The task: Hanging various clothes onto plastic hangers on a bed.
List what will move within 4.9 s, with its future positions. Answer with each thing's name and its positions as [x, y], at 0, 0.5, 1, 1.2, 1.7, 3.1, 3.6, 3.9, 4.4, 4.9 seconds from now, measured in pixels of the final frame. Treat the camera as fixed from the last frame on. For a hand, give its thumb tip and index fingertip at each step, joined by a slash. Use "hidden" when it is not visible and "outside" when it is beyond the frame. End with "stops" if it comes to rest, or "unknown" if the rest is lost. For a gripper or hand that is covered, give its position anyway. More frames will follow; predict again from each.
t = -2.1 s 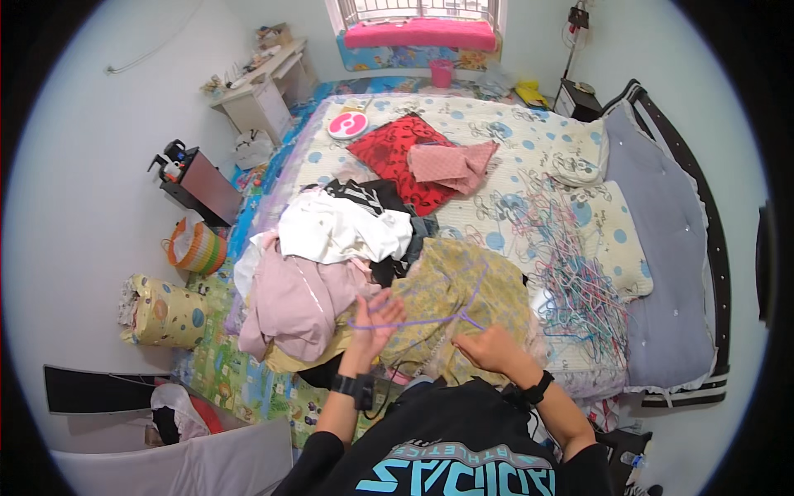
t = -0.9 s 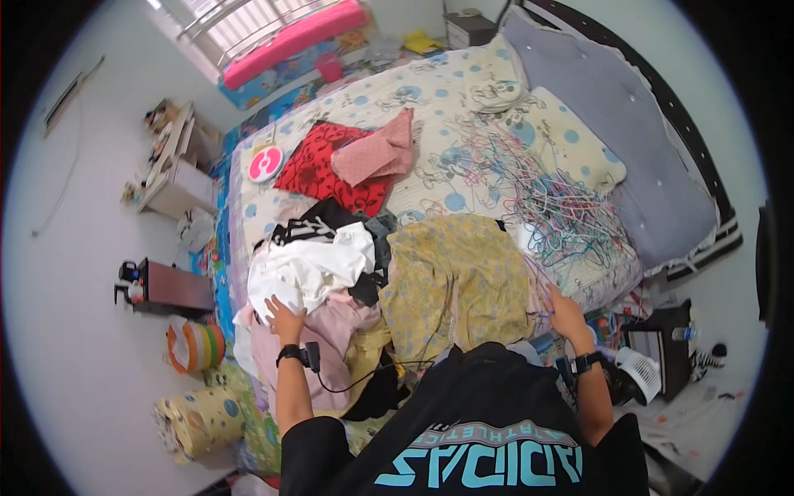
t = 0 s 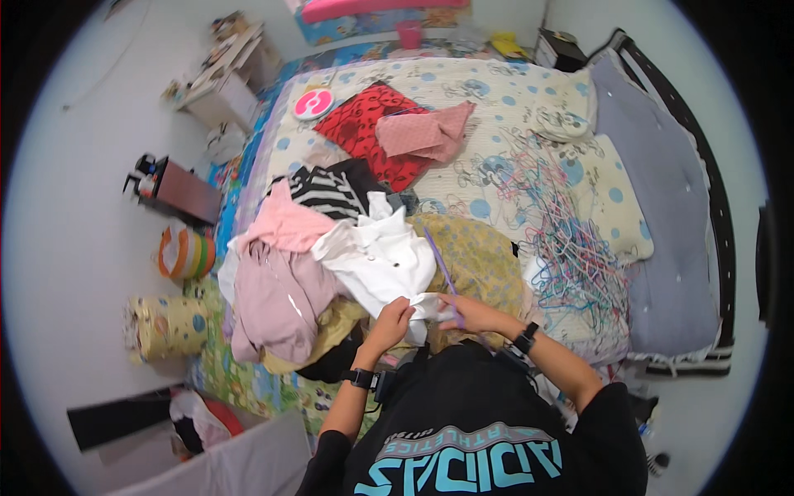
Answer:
purple plastic hanger: [444, 275] [413, 316] [508, 337] [583, 366] [624, 345] [507, 313] [532, 305] [542, 287] [595, 311] [598, 316]
white button-up shirt: [378, 260] [408, 297] [477, 303] [505, 264] [553, 279] [467, 344] [487, 334] [428, 313] [477, 311] [517, 340]
left hand: [413, 308]/[409, 308] [392, 343]/[416, 346] [446, 248]/[450, 249] [510, 235]/[506, 221] [518, 298]/[552, 248] [451, 321]/[453, 310] [466, 310]/[460, 308] [497, 312]/[500, 301] [399, 270]/[414, 265] [466, 286]/[467, 284]
right hand: [441, 328]/[435, 302] [442, 351]/[440, 344] [527, 390]/[516, 382] [575, 396]/[572, 374] [646, 383]/[639, 381] [499, 303]/[488, 318] [514, 289]/[506, 292] [514, 280]/[506, 274] [570, 313]/[559, 312] [569, 309]/[563, 315]

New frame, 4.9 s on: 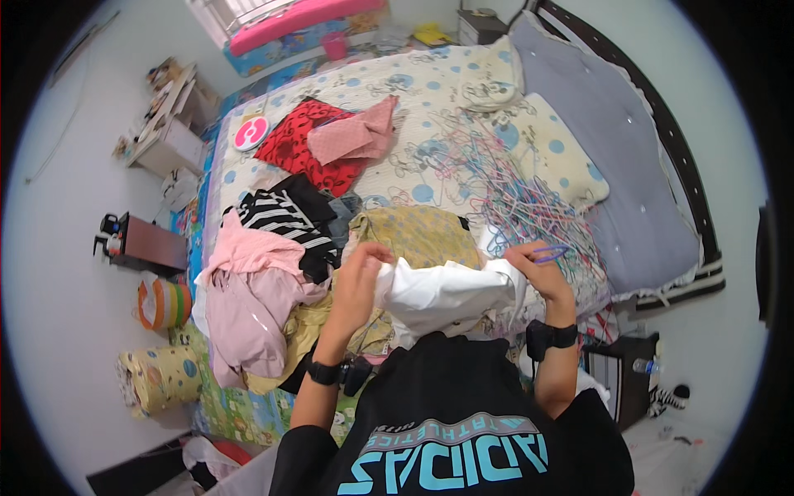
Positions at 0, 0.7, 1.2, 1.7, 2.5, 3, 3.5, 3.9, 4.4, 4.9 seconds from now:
purple plastic hanger: [541, 254] [389, 242] [335, 271] [310, 269] [340, 251] [338, 277] [398, 253] [384, 313] [379, 443] [364, 188]
white button-up shirt: [447, 295] [372, 289] [306, 292] [327, 301] [364, 245] [362, 272] [380, 283] [415, 296] [399, 386] [393, 283]
left hand: [382, 256]/[386, 255] [354, 277]/[362, 255] [284, 306]/[273, 274] [261, 322]/[262, 317] [323, 286]/[326, 278] [335, 301]/[331, 280] [329, 291]/[324, 283] [349, 310]/[349, 302] [270, 417]/[250, 419] [283, 258]/[282, 245]
right hand: [506, 256]/[504, 264] [433, 333]/[440, 318] [343, 289]/[335, 263] [387, 244]/[382, 238] [383, 248]/[388, 237] [420, 232]/[420, 210] [432, 258]/[435, 243] [451, 324]/[456, 298] [556, 389]/[540, 376] [497, 229]/[493, 218]

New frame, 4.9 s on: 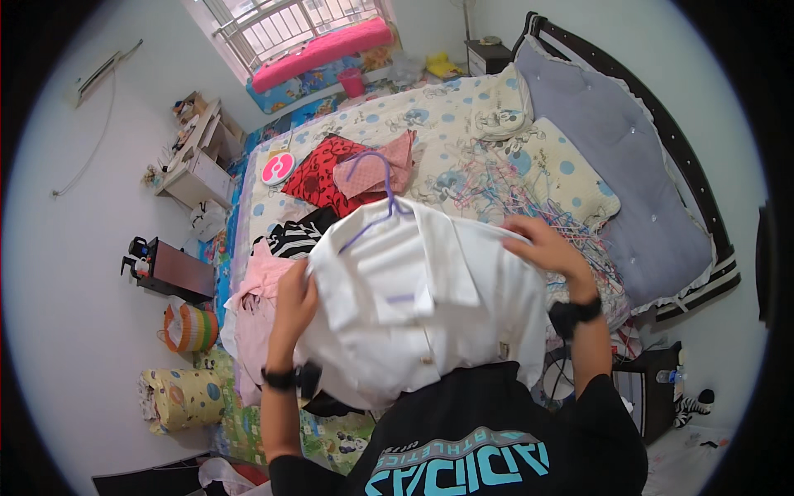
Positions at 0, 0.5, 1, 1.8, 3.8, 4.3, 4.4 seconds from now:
purple plastic hanger: [387, 217] [403, 246] [403, 246] [403, 246] hidden hidden hidden
dusty pink zip-up top: [254, 341] [254, 341] [250, 339] [240, 364] [391, 333] [394, 323] [391, 317]
white plastic hanger: hidden hidden hidden hidden [529, 236] [542, 221] [546, 228]
left hand: [314, 278]/[313, 266] [310, 354]/[302, 344] [307, 352]/[280, 346] [343, 389]/[331, 383] [293, 409]/[291, 414] [289, 391]/[287, 390] [290, 385]/[289, 385]
right hand: [506, 245]/[503, 236] [518, 313]/[518, 315] [531, 384]/[533, 389] [358, 359]/[359, 351] [540, 252]/[539, 246] [568, 244]/[569, 247] [573, 245]/[574, 247]

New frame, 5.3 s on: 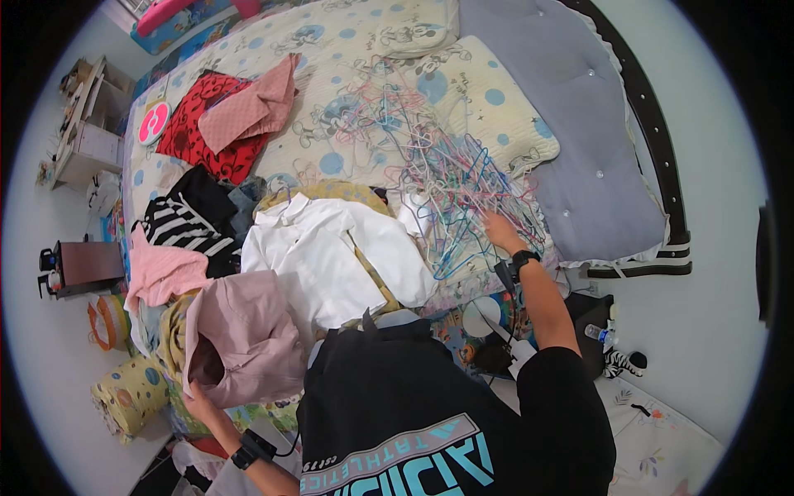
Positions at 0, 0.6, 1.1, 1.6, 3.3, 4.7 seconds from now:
green plastic hanger: hidden hidden hidden hidden [460, 253] [429, 237]
white plastic hanger: [465, 192] [478, 207] [482, 194] [425, 238] stops
left hand: [191, 379]/[188, 375] [197, 373]/[192, 369] [194, 373]/[192, 370] [190, 385]/[188, 382] [218, 353]/[211, 348] [218, 359]/[224, 351]
right hand: [488, 223]/[488, 219] [488, 230]/[491, 225] [520, 200]/[522, 197] [518, 204]/[523, 198] [461, 281]/[457, 275] [459, 254]/[453, 255]

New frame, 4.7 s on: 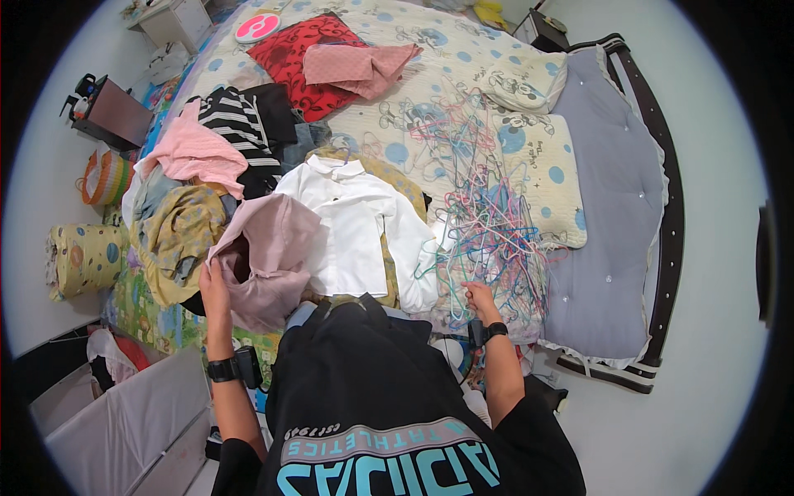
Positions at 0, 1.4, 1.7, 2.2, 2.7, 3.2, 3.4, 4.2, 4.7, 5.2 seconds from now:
dusty pink zip-up top: [264, 260] [264, 262] [266, 263] [266, 261] [260, 246] [264, 239] [261, 238] [172, 214] [298, 185] [333, 243]
green plastic hanger: [449, 258] [449, 252] [414, 249] [373, 215] [283, 264] [247, 241] [268, 214] [298, 217] [492, 266] [503, 236]
left hand: [213, 258]/[220, 255] [214, 264]/[220, 259] [214, 269]/[220, 265] [219, 260]/[227, 256] [237, 237]/[246, 241] [247, 222]/[262, 226] [257, 215]/[270, 221] [183, 182]/[184, 167] [273, 222]/[256, 165] [258, 195]/[268, 183]
right hand: [467, 284]/[461, 283] [459, 275]/[454, 277] [435, 274]/[425, 279] [422, 272]/[416, 288] [354, 281]/[363, 299] [295, 309]/[276, 255] [297, 260]/[292, 231] [277, 222]/[272, 218] [452, 219]/[426, 237] [470, 199]/[460, 221]

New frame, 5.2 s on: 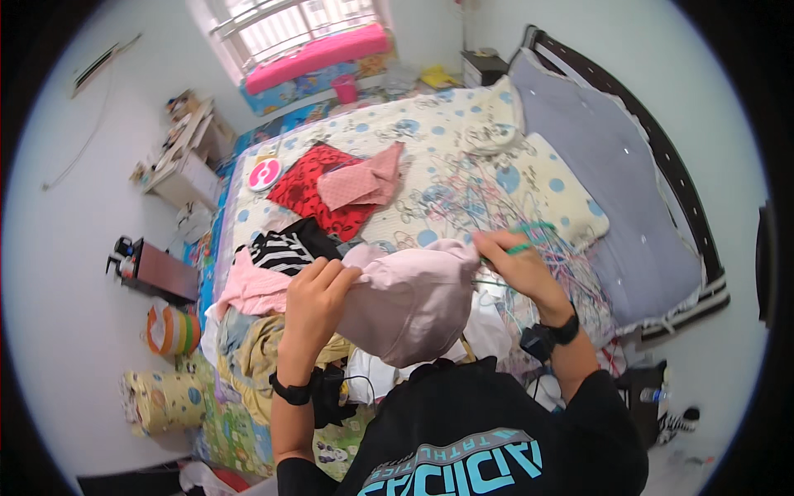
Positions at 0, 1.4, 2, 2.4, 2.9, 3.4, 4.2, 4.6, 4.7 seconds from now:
dusty pink zip-up top: [409, 300] [336, 317] [329, 304] [343, 298] [368, 297] [354, 293] [348, 296] [375, 295] [370, 300]
green plastic hanger: [515, 248] [357, 292] [328, 310] [356, 246] [373, 234] [366, 206] [326, 218] [385, 236] [393, 240]
left hand: [350, 285]/[355, 275] [270, 300]/[262, 280] [228, 296]/[224, 281] [238, 267]/[241, 254] [291, 273]/[293, 261] [296, 267]/[302, 256] [283, 287]/[254, 269] [369, 311]/[381, 278] [385, 317]/[391, 282]
right hand: [482, 236]/[484, 254] [385, 331]/[369, 307] [458, 301]/[439, 287] [440, 311]/[434, 276] [457, 236]/[457, 222] [382, 272]/[389, 265] [415, 241]/[411, 268] [397, 318]/[406, 320] [405, 318]/[416, 322]

